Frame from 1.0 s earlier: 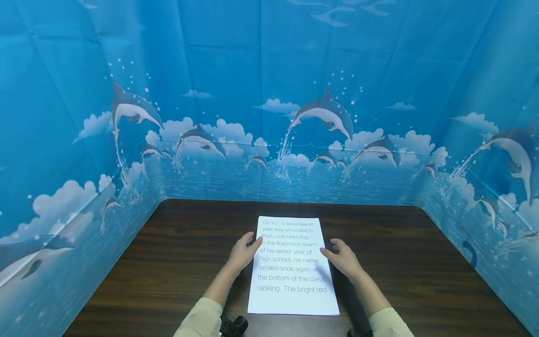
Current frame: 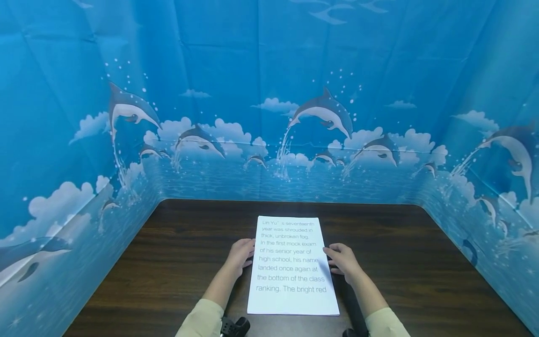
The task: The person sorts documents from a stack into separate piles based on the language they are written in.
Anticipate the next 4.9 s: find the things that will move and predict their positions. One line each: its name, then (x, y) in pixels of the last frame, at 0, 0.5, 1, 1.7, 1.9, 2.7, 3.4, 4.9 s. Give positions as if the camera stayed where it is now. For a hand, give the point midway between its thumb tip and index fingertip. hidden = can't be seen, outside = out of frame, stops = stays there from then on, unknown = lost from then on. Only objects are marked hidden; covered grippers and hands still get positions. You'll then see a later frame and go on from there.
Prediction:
white sheet with English text: (291, 263) (291, 263) (291, 265) (291, 265) (289, 261) (269, 250) (238, 248) (209, 252)
left hand: (247, 240) (247, 239) (251, 251) (249, 257) (246, 253) (225, 247) (192, 246) (161, 248)
right hand: (321, 247) (322, 244) (321, 255) (320, 263) (319, 261) (300, 249) (269, 245) (240, 253)

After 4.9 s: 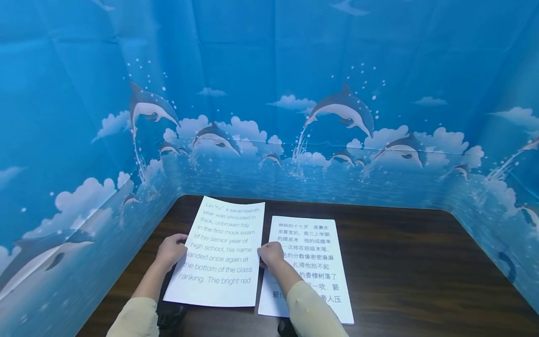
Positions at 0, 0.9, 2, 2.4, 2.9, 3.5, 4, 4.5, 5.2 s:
right hand: (252, 252) (252, 254) (255, 247) (260, 242) (277, 231) (307, 223) (329, 228) (340, 239) (339, 248)

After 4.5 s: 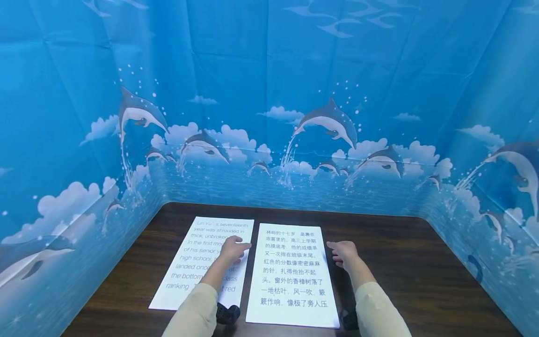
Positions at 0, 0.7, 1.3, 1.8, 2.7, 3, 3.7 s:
left hand: (239, 243) (248, 247) (247, 249) (248, 247) (253, 253) stops
right hand: (326, 244) (325, 253) (324, 255) (325, 252) (322, 254) (323, 258) (326, 256)

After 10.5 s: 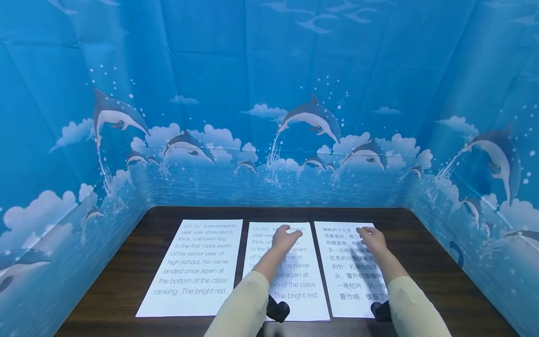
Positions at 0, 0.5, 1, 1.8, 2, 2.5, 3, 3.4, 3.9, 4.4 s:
white sheet with English text: (282, 268) (282, 268) (282, 268) (282, 268) (282, 268) (282, 268) (282, 268) (284, 269) (284, 261) (275, 250)
left hand: (289, 229) (263, 227) (241, 238) (236, 247) (236, 247) unknown
right hand: (356, 229) (335, 231) (320, 241) (315, 247) (315, 246) (311, 249) (308, 253) (309, 254) (311, 249) (303, 240)

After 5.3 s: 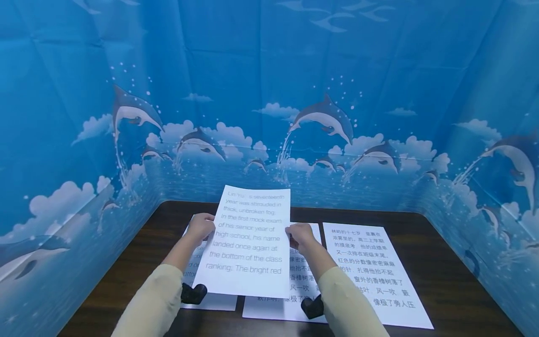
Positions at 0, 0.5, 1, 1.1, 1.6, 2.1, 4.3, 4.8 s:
white sheet with English text: (251, 239) (235, 241) (222, 245) (220, 247) (215, 252) (215, 259) stops
left hand: (209, 223) (192, 224) (180, 228) (177, 230) (172, 234) (172, 241) unknown
right hand: (281, 229) (266, 233) (255, 238) (252, 239) (246, 242) (244, 247) (238, 252) (241, 245)

